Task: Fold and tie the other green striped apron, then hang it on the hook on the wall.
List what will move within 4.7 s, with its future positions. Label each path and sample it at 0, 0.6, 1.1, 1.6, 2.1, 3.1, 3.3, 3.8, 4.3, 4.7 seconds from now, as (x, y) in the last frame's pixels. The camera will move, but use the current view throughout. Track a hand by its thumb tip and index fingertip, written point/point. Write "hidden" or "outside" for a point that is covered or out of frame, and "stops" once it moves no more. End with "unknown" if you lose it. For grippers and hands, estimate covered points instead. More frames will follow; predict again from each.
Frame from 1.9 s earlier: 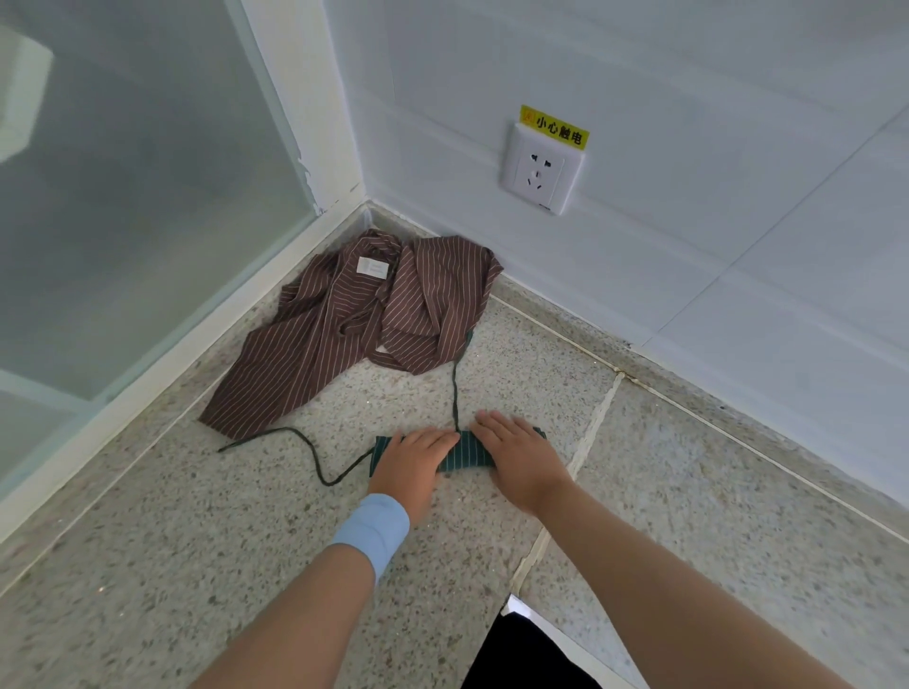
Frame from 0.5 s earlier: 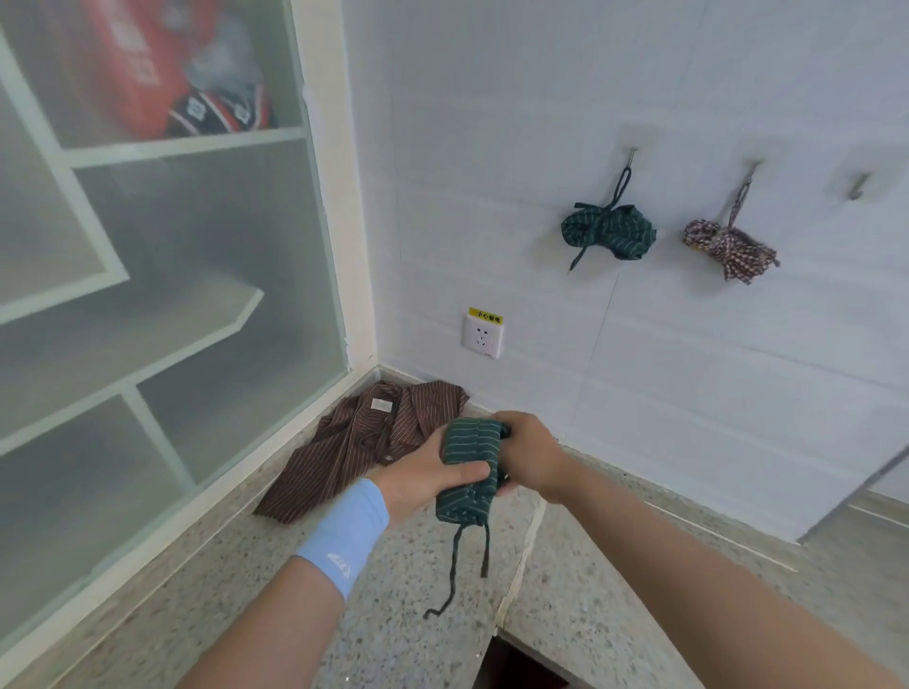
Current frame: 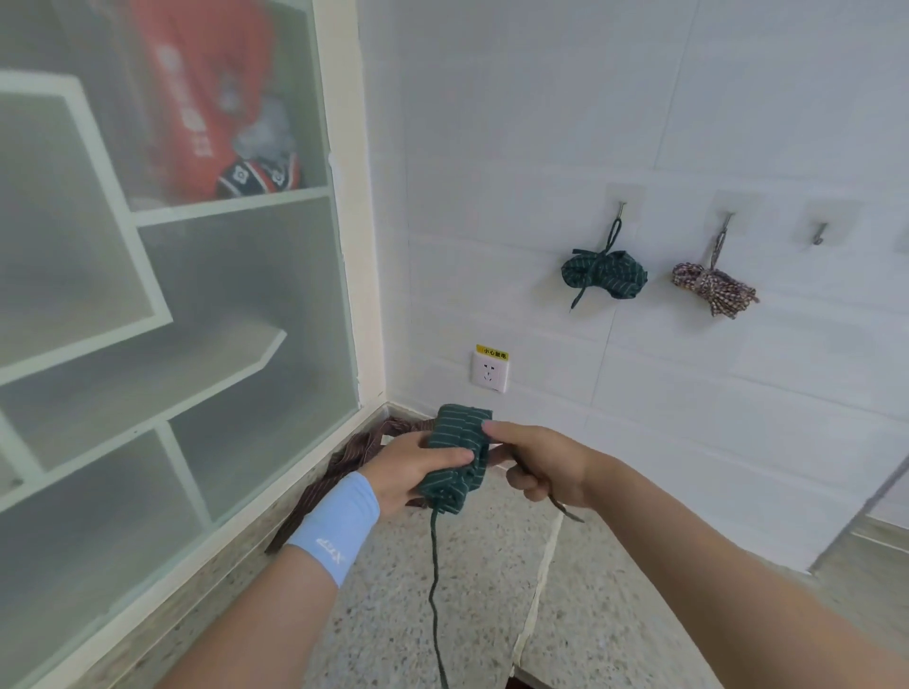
green striped apron: (454, 457) (436, 401) (459, 441) (483, 481) (461, 425) (442, 457) (436, 449) (478, 473) (458, 520) (452, 570)
left hand: (475, 458)/(472, 449) (445, 417)/(432, 397) (455, 466)/(459, 438) (477, 437)/(486, 464) (442, 406)/(464, 414) (410, 427)/(424, 448) (397, 421)/(411, 436) (457, 455)/(476, 439) (446, 497)/(444, 512) (442, 550)/(443, 569)
right hand: (480, 433)/(469, 452) (473, 447)/(472, 468) (492, 433)/(484, 436) (463, 427)/(460, 410) (457, 504)/(443, 510) (466, 451)/(467, 464) (460, 465)/(464, 481) (512, 476)/(488, 478) (465, 500)/(463, 496) (456, 573)/(449, 546)

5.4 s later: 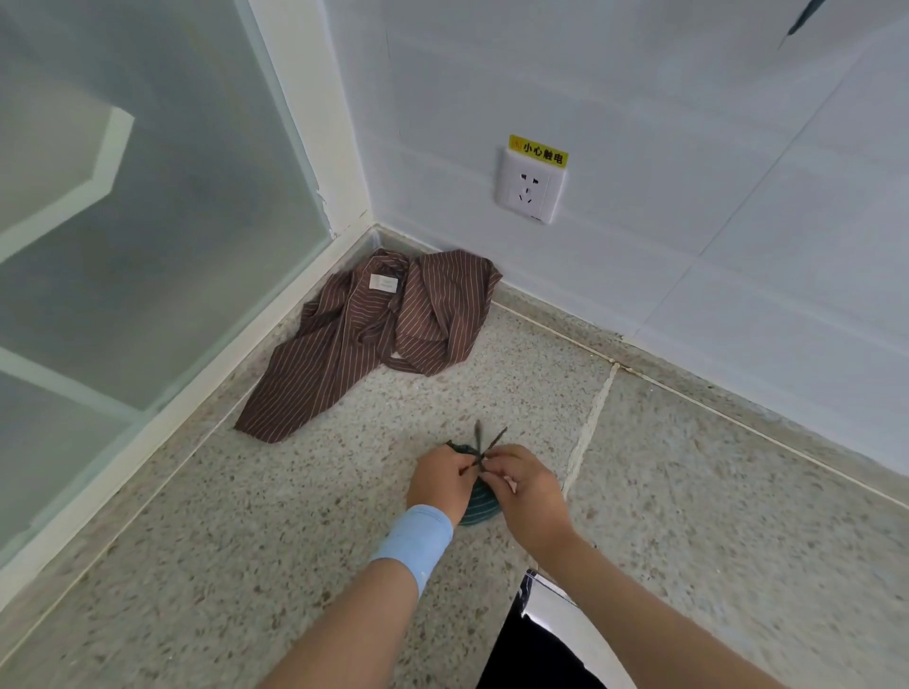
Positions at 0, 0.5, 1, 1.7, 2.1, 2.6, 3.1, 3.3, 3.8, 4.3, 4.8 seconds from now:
left hand: (472, 462)/(473, 483) (477, 471)/(476, 440) (479, 478)/(484, 473) (474, 479)/(469, 504) (469, 477)/(452, 502) (474, 478)/(457, 506) (481, 485)/(462, 508) (475, 491)/(460, 517) (461, 485)/(462, 496) (472, 473)/(480, 473) (469, 477)/(473, 467)
right hand: (489, 473)/(479, 473) (488, 461)/(487, 466) (497, 478)/(492, 487) (498, 474)/(491, 476) (495, 478)/(503, 481) (502, 489)/(515, 491) (497, 483)/(508, 493) (497, 483)/(508, 486) (490, 486)/(499, 490) (480, 473)/(483, 475) (483, 462)/(488, 472)

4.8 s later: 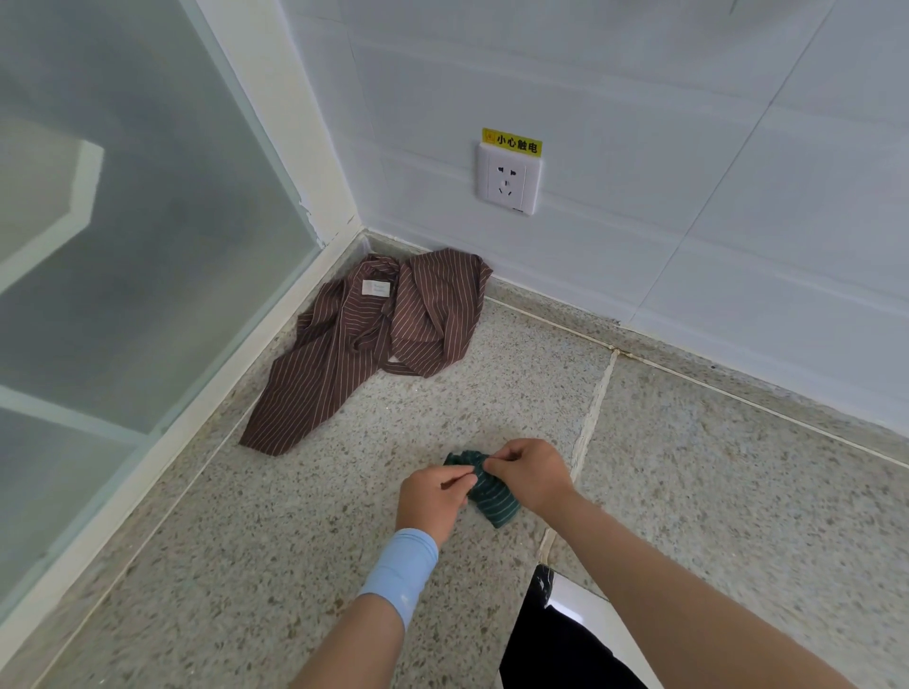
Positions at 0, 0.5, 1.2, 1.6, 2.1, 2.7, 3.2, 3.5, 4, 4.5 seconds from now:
green striped apron: (483, 487) (494, 483) (494, 469) (490, 470) (489, 479) (487, 484) (489, 480) (493, 481) (490, 455) (486, 470)
left hand: (471, 478)/(474, 467) (490, 466)/(489, 470) (499, 467)/(495, 470) (488, 463)/(489, 457) (481, 470)/(488, 479) (479, 469)/(485, 488) (481, 473)/(487, 483) (469, 481)/(480, 485) (477, 454)/(493, 458) (452, 458)/(460, 462)
right hand: (484, 462)/(489, 472) (492, 464)/(493, 471) (497, 442)/(497, 442) (507, 469)/(498, 466) (493, 476)/(487, 468) (497, 480)/(491, 479) (499, 471)/(504, 475) (514, 461)/(525, 478) (512, 462)/(517, 468) (506, 457)/(513, 476)

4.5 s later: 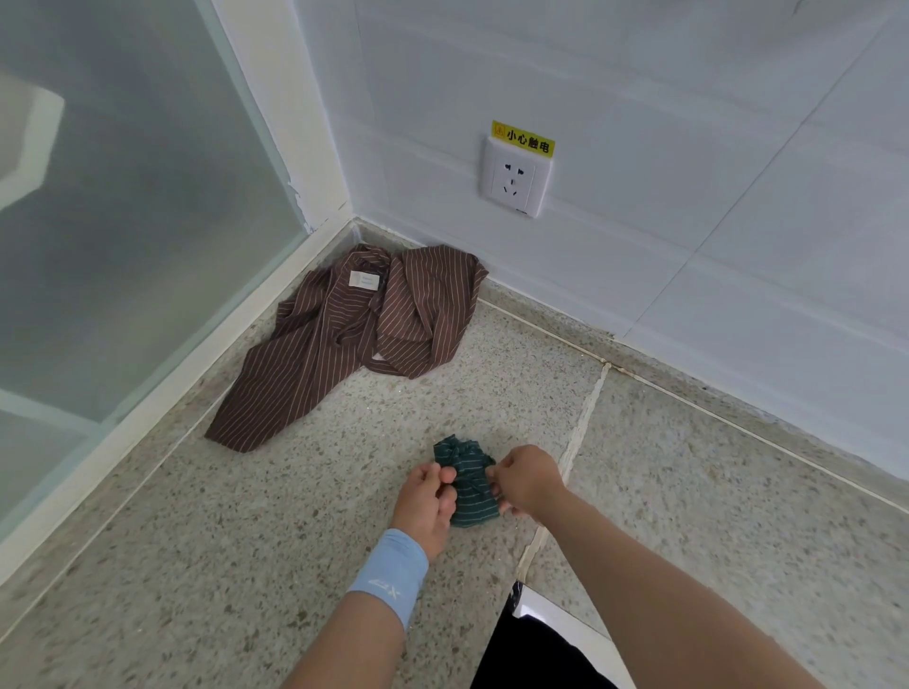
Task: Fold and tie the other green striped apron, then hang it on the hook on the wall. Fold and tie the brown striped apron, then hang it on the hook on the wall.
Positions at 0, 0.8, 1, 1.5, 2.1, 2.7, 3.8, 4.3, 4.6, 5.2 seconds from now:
green striped apron: (469, 482) (472, 468) (524, 476) (785, 427) outside outside outside outside stops
brown striped apron: (348, 331) (348, 331) (348, 331) (348, 331) (348, 331) (348, 331) (348, 331) (348, 331) (348, 331) (353, 354)
left hand: (434, 466)/(443, 472) (478, 499)/(459, 446) (531, 510)/(527, 454) outside unknown
right hand: (490, 469)/(496, 488) (512, 465)/(497, 467) (553, 454)/(554, 411) outside unknown

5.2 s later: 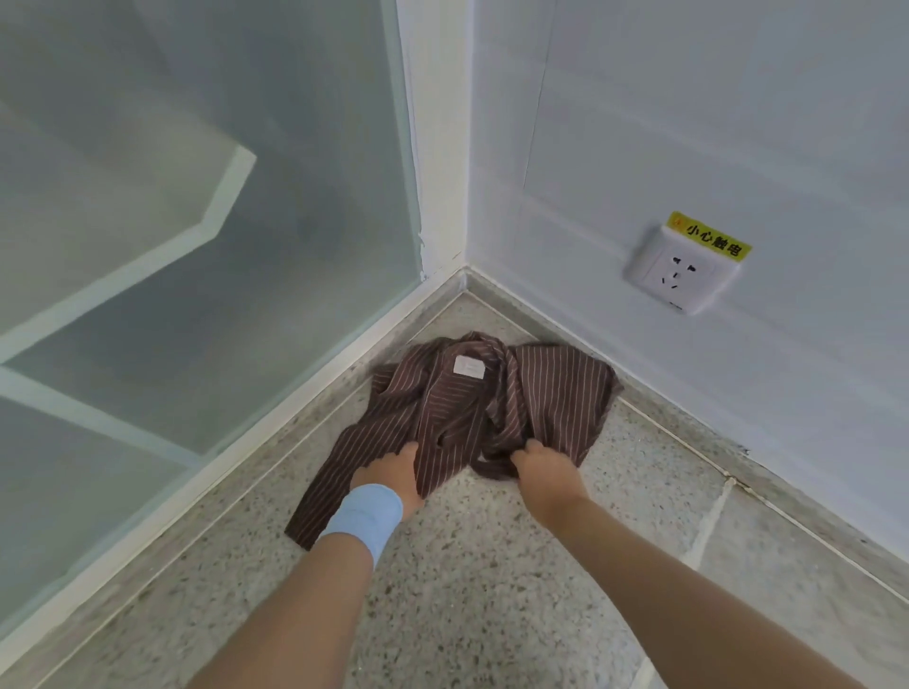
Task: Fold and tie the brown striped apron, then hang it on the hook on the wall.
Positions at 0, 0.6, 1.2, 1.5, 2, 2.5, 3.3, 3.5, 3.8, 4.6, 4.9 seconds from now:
brown striped apron: (452, 419) (422, 637) hidden hidden hidden hidden outside (613, 688) (572, 614) (529, 650) (529, 677)
left hand: (416, 494)/(411, 437) (499, 479)/(495, 478) (443, 455)/(347, 402) outside/(673, 427) unknown
right hand: (529, 473)/(516, 457) (528, 470)/(528, 473) outside/(792, 545) unknown

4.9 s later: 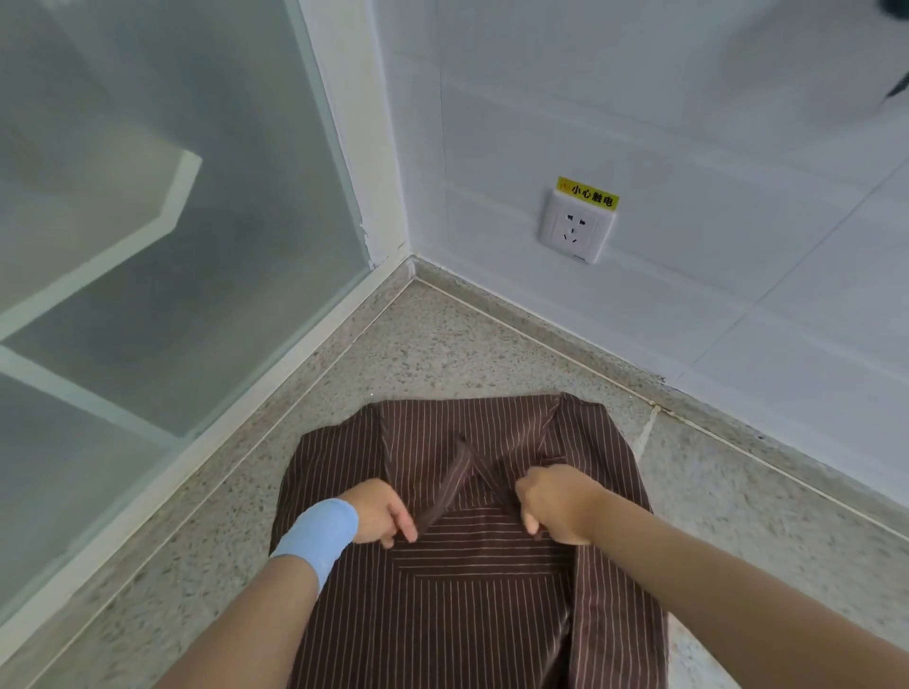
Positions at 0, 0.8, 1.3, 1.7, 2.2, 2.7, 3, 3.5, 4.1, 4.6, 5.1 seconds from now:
brown striped apron: (469, 547) (467, 555) (473, 525) (467, 491) (467, 487) (471, 499) (472, 508) (473, 519) (509, 516) (517, 506) (518, 497)
left hand: (393, 534)/(415, 542) (429, 519)/(455, 530) (477, 410)/(488, 389) (457, 363)/(461, 338) (451, 429)/(443, 395) (334, 527)/(301, 496) (316, 573)/(296, 572) (328, 634)/(319, 588) (503, 604)/(491, 537) (432, 516)/(441, 495) (377, 478)/(362, 492)
right hand: (549, 512)/(527, 522) (516, 507)/(493, 512) (571, 400)/(554, 387) (559, 348)/(546, 334) (524, 423)/(541, 392) (444, 526)/(429, 478) (428, 589)/(387, 537) (433, 630)/(395, 590) (481, 519)/(484, 527) (497, 519)/(471, 484) (465, 484)/(455, 453)

